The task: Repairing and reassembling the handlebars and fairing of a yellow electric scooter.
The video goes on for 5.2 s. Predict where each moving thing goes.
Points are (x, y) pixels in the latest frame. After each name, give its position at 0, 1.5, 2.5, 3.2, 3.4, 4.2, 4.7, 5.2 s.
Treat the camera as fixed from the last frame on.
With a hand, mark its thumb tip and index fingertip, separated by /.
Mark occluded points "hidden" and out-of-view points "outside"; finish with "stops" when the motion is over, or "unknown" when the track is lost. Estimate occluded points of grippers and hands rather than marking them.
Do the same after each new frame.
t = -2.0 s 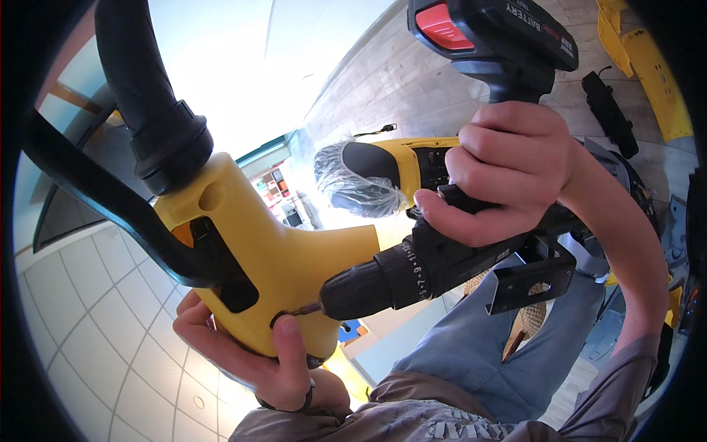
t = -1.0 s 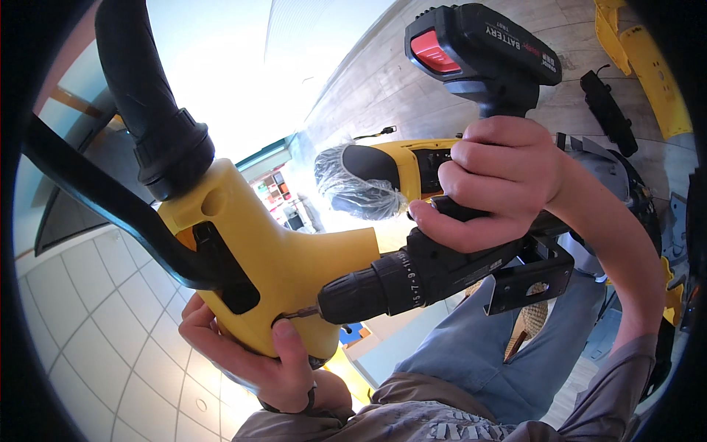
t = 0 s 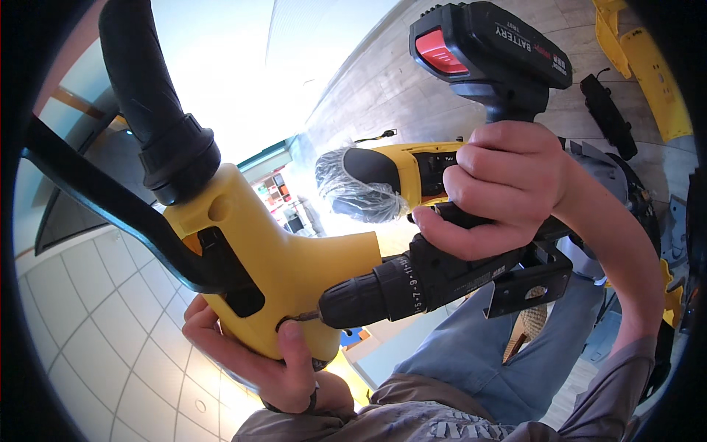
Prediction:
black cordless drill: (455, 269) (449, 269) (445, 269) (444, 265) (445, 267) (436, 255) (462, 236) (589, 297)
left hand: (285, 324)/(221, 301) (283, 328)/(222, 300) (284, 329)/(220, 304) (292, 331)/(218, 303) (292, 330)/(220, 301) (290, 324)/(223, 296) (295, 313)/(213, 273) (285, 330)/(235, 211)
right hand: (452, 187)/(429, 218) (446, 187)/(423, 218) (445, 191)/(419, 222) (440, 190)/(428, 210) (441, 190)/(426, 208) (429, 177)/(418, 200) (471, 156)/(444, 180) (620, 238)/(601, 243)

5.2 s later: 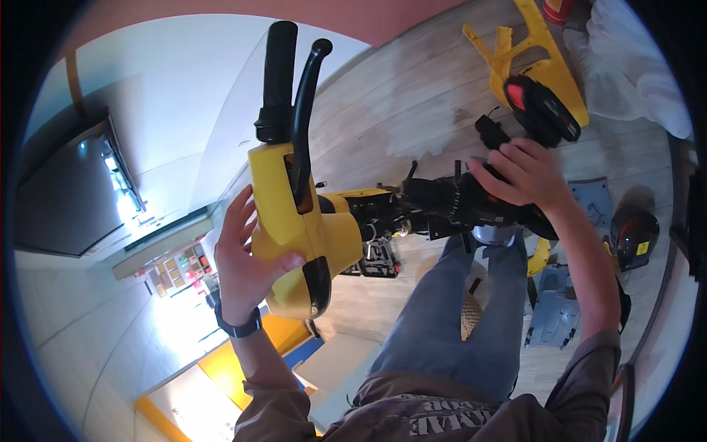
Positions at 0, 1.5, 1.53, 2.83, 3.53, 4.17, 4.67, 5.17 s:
black cordless drill: (486, 199) (467, 318) (464, 310) (370, 289) (377, 261) (381, 259) (391, 258) (393, 254)
left hand: (306, 258)/(253, 189) (399, 325)/(400, 326) (402, 314)/(402, 316) (379, 312)/(375, 286) (374, 257)/(379, 252) (384, 259)/(384, 253) (393, 257)/(393, 253) (383, 253)/(391, 247)
right hand: (490, 167)/(476, 165) (462, 305)/(462, 305) (459, 299)/(459, 300) (380, 293)/(366, 284) (465, 310)/(466, 298) (505, 330)/(516, 326) (501, 329)/(510, 325) (464, 313)/(466, 307)

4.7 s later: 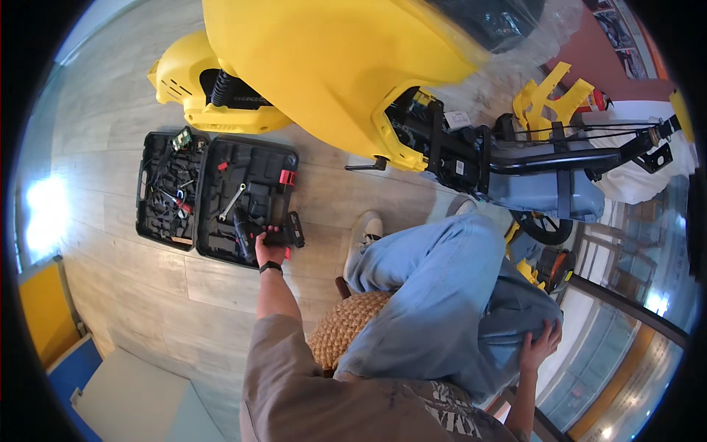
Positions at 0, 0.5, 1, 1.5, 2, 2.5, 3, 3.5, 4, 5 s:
left hand: (261, 234)/(263, 227) (239, 223)/(252, 217) (246, 203)/(254, 210) (500, 238)/(484, 233) (522, 238)/(515, 227) (518, 248)/(512, 235) (523, 281)/(517, 271) (528, 269)/(524, 257) (532, 270)/(528, 256) (536, 278)/(535, 262)
right hand: (530, 332)/(546, 321) (520, 313)/(536, 298) (500, 294)/(514, 286) (506, 293)/(518, 285) (522, 303)/(528, 299) (522, 323)/(529, 322) (524, 326)/(531, 324) (478, 315)/(475, 315) (459, 319)/(452, 319) (496, 253)/(499, 252)

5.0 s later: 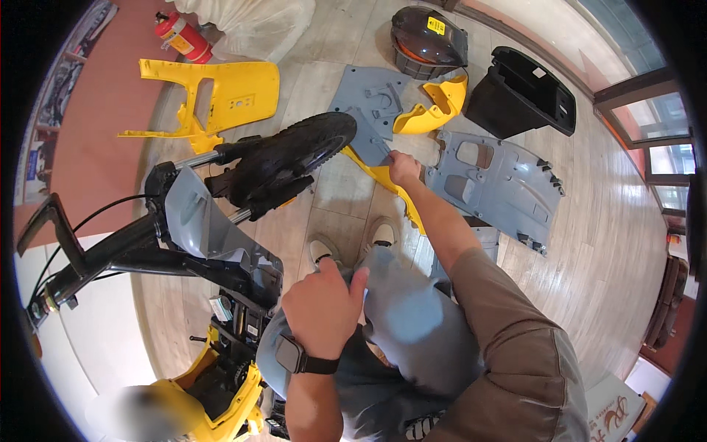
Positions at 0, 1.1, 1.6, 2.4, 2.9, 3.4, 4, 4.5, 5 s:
gray plastic storage bin: (370, 145) (550, 272) (588, 268) (513, 216) (491, 217) (453, 217) (444, 255) (478, 208) (482, 182)
left hand: (361, 275)/(329, 283) (409, 255)/(380, 217) (455, 232)/(429, 168) (393, 205)/(393, 222) (309, 245)/(300, 259) (313, 255)/(298, 268) (340, 254)/(319, 266) (354, 253)/(335, 260) (366, 246)/(353, 250)
right hand: (388, 166)/(390, 156) (552, 257)/(550, 260) (584, 230)/(594, 227) (554, 224)/(550, 226) (512, 213)/(502, 219) (478, 209)/(469, 217) (465, 234)/(461, 243) (509, 211)/(499, 216) (516, 184)/(509, 187)

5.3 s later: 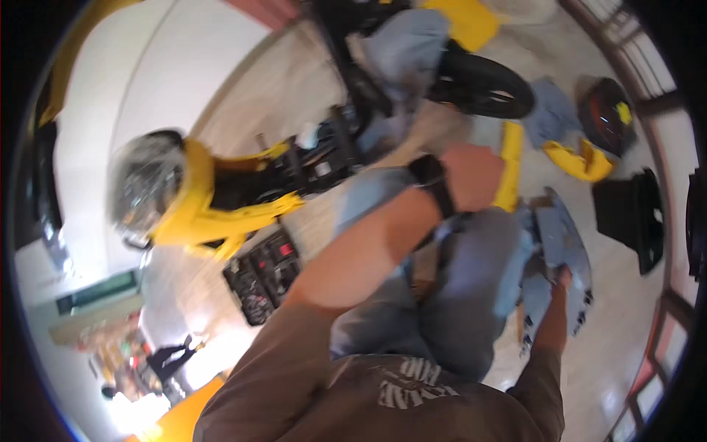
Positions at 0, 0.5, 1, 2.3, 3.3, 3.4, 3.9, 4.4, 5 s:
gray plastic storage bin: (550, 238) (526, 220) (572, 280) (526, 252) (543, 223) (537, 220) (537, 217) (523, 198) hidden
left hand: (485, 181)/(479, 179) (453, 174)/(442, 167) (459, 176)/(450, 166) (453, 180)/(445, 168) (442, 183)/(439, 170) (444, 186)/(438, 172) (451, 185)/(447, 169) (461, 193)/(444, 187) (272, 297)/(278, 303)
right hand: (559, 264)/(563, 264) (519, 246)/(540, 229) (568, 279)/(575, 297) (530, 274)/(550, 249) (543, 249)/(565, 235) (539, 245)/(560, 228) (539, 240)/(556, 223) (523, 216)/(536, 202) (464, 231)/(466, 221)

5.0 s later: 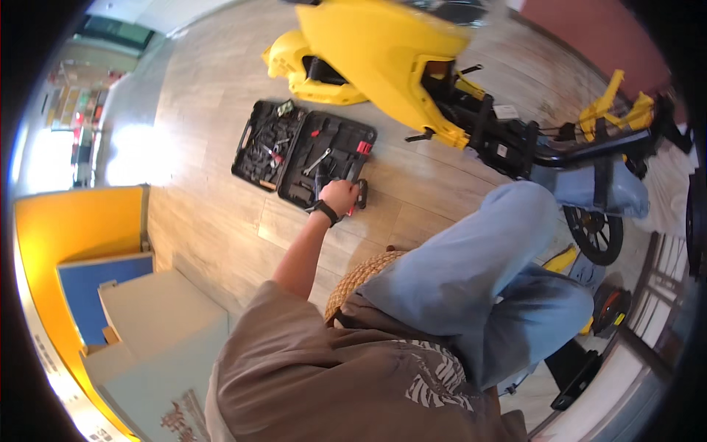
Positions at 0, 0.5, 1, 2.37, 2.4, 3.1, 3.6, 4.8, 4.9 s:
black cordless drill: (329, 183) (329, 183) (340, 181) (323, 160) (335, 157) (477, 146) (481, 144) (466, 138) (462, 136)
left hand: (356, 186)/(350, 194) (368, 235)/(367, 241) (352, 184)/(354, 187) (378, 204)/(367, 184) (384, 205)/(375, 184) (336, 216)/(339, 216) (343, 200)/(345, 196) (343, 228)/(341, 232) (345, 231)/(343, 237)
right hand: (508, 296)/(513, 291) (537, 317)/(539, 312) (558, 315)/(554, 310) (363, 191)/(386, 140) (376, 184)/(392, 138) (507, 175)/(471, 109) (490, 178)/(453, 118) (470, 164)/(437, 113) (469, 162)/(435, 113)

